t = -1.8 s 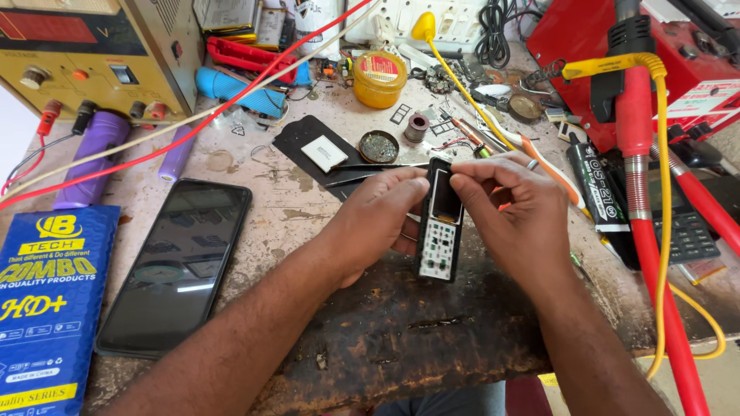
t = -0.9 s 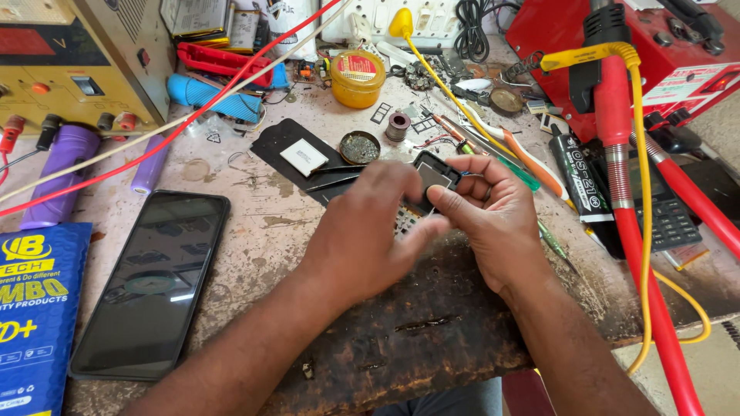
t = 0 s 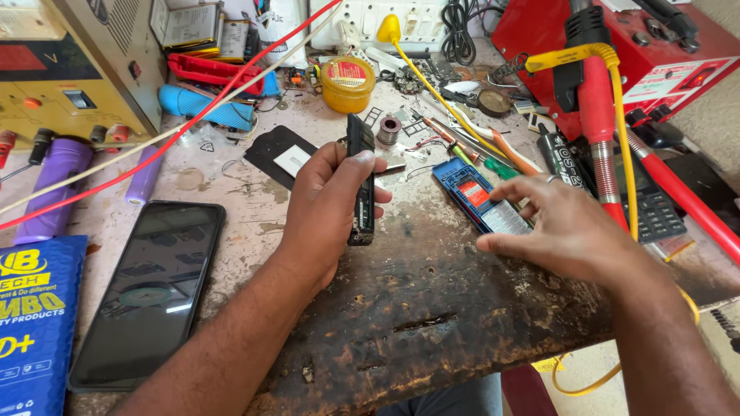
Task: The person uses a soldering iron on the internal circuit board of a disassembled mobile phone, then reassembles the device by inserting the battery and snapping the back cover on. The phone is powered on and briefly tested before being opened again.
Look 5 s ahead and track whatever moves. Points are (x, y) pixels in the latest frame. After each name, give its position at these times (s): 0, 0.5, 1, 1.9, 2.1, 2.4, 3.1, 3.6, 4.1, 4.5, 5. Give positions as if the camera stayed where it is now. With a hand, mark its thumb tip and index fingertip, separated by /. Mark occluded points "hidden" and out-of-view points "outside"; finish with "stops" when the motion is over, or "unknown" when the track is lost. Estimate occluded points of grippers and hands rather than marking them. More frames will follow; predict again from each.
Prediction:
black keypad phone body: (361, 181) (376, 191) (385, 197) (377, 198) (376, 201) (367, 199) (372, 199) (396, 168) (406, 172) (405, 176) (407, 180)
red phone battery: (475, 194) (475, 194) (479, 204) (381, 222) (379, 223) (373, 220) (379, 220) hidden hidden hidden hidden
blue phone front housing with keypad: (497, 213) (505, 171) stops
left hand: (366, 156)/(374, 164) (381, 162)/(390, 175) (364, 157)/(399, 167) (347, 156)/(389, 167) (347, 157)/(384, 169) (344, 155)/(377, 176) (341, 150)/(390, 179) (399, 193)/(381, 171) (403, 199)/(388, 149) (404, 203)/(395, 160) (404, 207)/(396, 165)
right hand: (485, 246)/(498, 197) (507, 196)/(519, 177) (493, 224)/(462, 181) (391, 219)/(392, 191) (387, 225)/(391, 194) (366, 279)/(381, 196) (373, 280)/(383, 196) (406, 217)/(406, 168) (424, 195)/(407, 179) (421, 197)/(408, 187) (422, 199)/(413, 192)

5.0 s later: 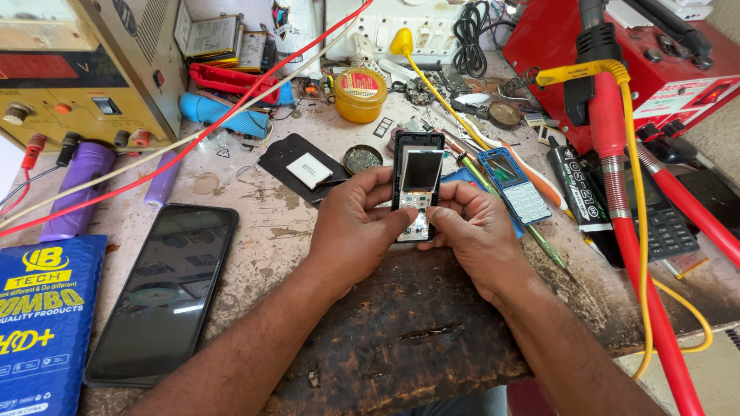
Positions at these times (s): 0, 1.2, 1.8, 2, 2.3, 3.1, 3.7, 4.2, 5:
black keypad phone body: (416, 188) (411, 192) (410, 193) (411, 192) (407, 192) (418, 209) (416, 210) (418, 211) (410, 196)
left hand: (413, 214)/(406, 173) (408, 202)/(395, 144) (409, 195)/(394, 144) (412, 196)/(396, 144) (409, 198)/(393, 139) (420, 218)/(416, 156) (415, 214)/(419, 162) (419, 217)/(414, 161) (412, 209)/(393, 138)
right hand: (430, 207)/(422, 200) (425, 210)/(414, 203) (421, 211)/(412, 202) (423, 211)/(414, 201) (423, 213)/(408, 198) (446, 190)/(438, 162) (443, 192)/(442, 170) (445, 190)/(447, 183) (499, 171)/(505, 159)

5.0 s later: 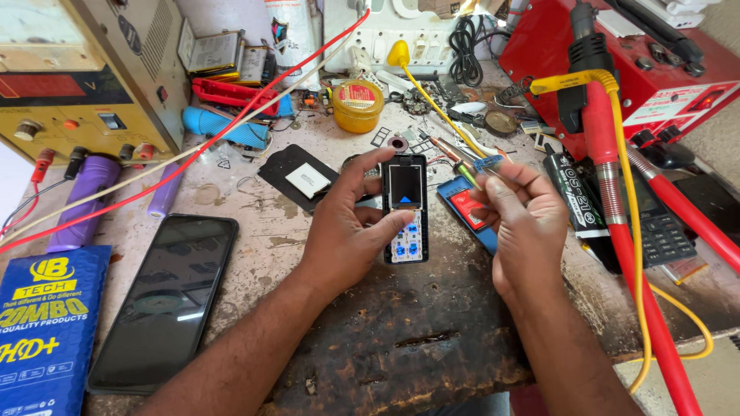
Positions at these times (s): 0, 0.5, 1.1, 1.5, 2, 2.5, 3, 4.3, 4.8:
black keypad phone body: (406, 208) (404, 201) (399, 201) (401, 205) (376, 186) (391, 197) (397, 204) (411, 209) (406, 207)
blue phone front housing with keypad: (495, 165) (495, 165) (495, 165) (510, 191) (510, 192) (477, 216) (478, 218) (405, 209) (407, 207)
left hand: (408, 220)/(389, 151) (405, 214)/(372, 143) (404, 216)/(389, 181) (407, 218)/(396, 183) (384, 198)/(370, 173) (398, 210)/(390, 176) (405, 217)/(391, 178) (402, 196)/(412, 181) (393, 194)/(408, 187)
right hand: (494, 182)/(500, 170) (445, 202)/(433, 189) (422, 225)/(412, 203) (517, 203)/(544, 188) (504, 220)/(516, 194) (488, 226)/(478, 197) (475, 238)/(483, 200) (395, 257)/(414, 192) (435, 232)/(427, 212)

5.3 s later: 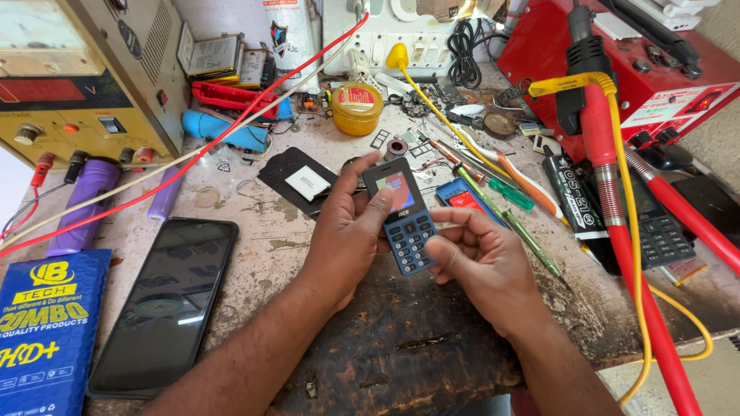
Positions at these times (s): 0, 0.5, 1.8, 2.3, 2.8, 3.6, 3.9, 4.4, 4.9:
black keypad phone body: (402, 216) (403, 217) (437, 215) (438, 215) (438, 216) (408, 234) (421, 231) stops
red phone battery: hidden hidden hidden hidden hidden (414, 251) (427, 249) stops
blue phone front housing with keypad: (404, 217) (404, 219) (435, 219) (436, 220) (436, 221) (398, 234) (412, 232) stops
left hand: (388, 192)/(382, 158) (382, 185)/(385, 167) (431, 226)/(441, 197) (428, 225)/(440, 194) (431, 224)/(433, 189) (401, 199)/(423, 196) (405, 199)/(437, 197) (402, 200)/(439, 199) (407, 203)/(429, 178)
right hand: (424, 254)/(427, 212) (394, 286)/(425, 204) (457, 221)/(461, 194) (455, 227)/(460, 200) (460, 214)/(466, 188) (392, 316)/(426, 163) (402, 313)/(436, 163) (406, 312)/(437, 163) (404, 310)/(441, 159)

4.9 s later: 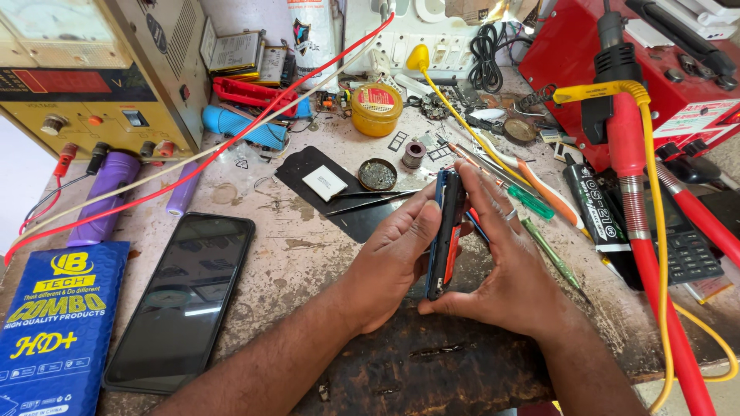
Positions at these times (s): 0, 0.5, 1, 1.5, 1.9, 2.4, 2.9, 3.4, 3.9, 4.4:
black keypad phone body: (446, 233) (445, 233) (441, 231) (447, 222) (448, 230) (456, 216) (461, 220) (465, 218) (469, 204) (464, 213)
red phone battery: (451, 254) (451, 254) (439, 272) (447, 256) (453, 243) (461, 226) (445, 228) (462, 230) (472, 217) (463, 219)
blue phone front housing with keypad: (436, 233) (435, 233) (428, 221) (449, 213) (455, 219) (457, 206) (461, 211) (465, 205) (469, 192) (465, 205)
left hand: (431, 205)/(452, 180) (432, 205)/(454, 180) (456, 230)/(469, 206) (451, 244)/(448, 213) (457, 248)/(457, 212) (452, 230)/(456, 204) (454, 246)/(451, 191) (451, 230)/(454, 204) (449, 217)/(460, 181) (454, 233)/(450, 201)
right hand: (422, 314)/(468, 162) (423, 314)/(471, 163) (418, 318)/(460, 176) (479, 232)/(476, 205) (473, 238)/(471, 213) (496, 223)/(495, 197) (482, 237)/(484, 206) (491, 229)/(491, 202) (506, 212)/(491, 193) (491, 227)/(498, 195)

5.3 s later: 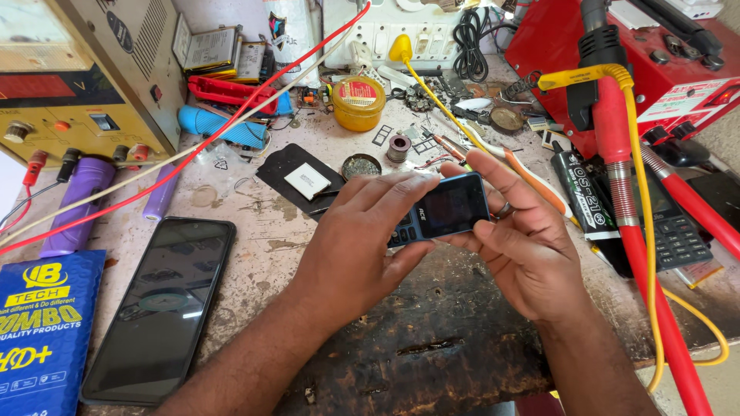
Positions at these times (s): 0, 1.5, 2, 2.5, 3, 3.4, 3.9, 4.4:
black keypad phone body: (423, 216) (422, 195) (424, 211) (448, 217) (450, 230) (456, 228) (459, 231) (456, 234)
red phone battery: hidden (447, 214) (444, 222) (471, 228) hidden hidden hidden hidden
blue phone front housing with keypad: (423, 214) (406, 195) (389, 196) (451, 206) (447, 222) (453, 218) (457, 225) (456, 227)
left hand: (426, 250)/(433, 174) (436, 238)/(425, 173) (421, 198)/(426, 178) (438, 233)/(450, 200) (444, 253)/(455, 216) (450, 251)/(457, 211) (449, 242)/(455, 213) (447, 249)/(452, 209)
right hand: (482, 224)/(475, 156) (445, 258)/(449, 193) (436, 249)/(449, 203) (464, 243)/(481, 195) (467, 241)/(475, 211) (463, 239)/(477, 210) (469, 243)/(482, 215) (458, 244)/(470, 211)

